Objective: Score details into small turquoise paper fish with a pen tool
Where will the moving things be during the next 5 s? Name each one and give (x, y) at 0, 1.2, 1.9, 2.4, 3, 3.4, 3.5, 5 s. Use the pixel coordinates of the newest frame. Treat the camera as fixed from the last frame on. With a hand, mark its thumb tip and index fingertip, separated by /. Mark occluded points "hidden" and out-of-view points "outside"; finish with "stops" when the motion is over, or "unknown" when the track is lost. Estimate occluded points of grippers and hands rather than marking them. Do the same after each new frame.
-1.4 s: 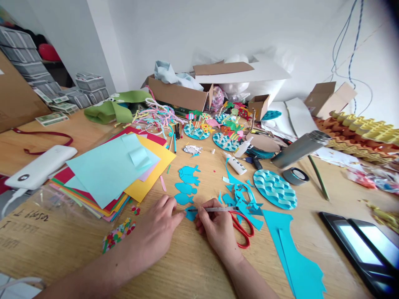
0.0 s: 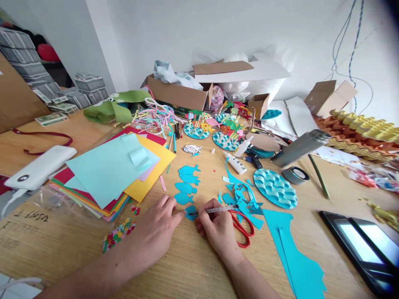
right hand: (195, 208)/(202, 215) (195, 209)/(201, 215) (195, 210)/(201, 216) (195, 209)/(201, 215) (195, 209)/(201, 216) (195, 209)/(201, 215) (195, 209)/(201, 216) (205, 203)/(207, 212)

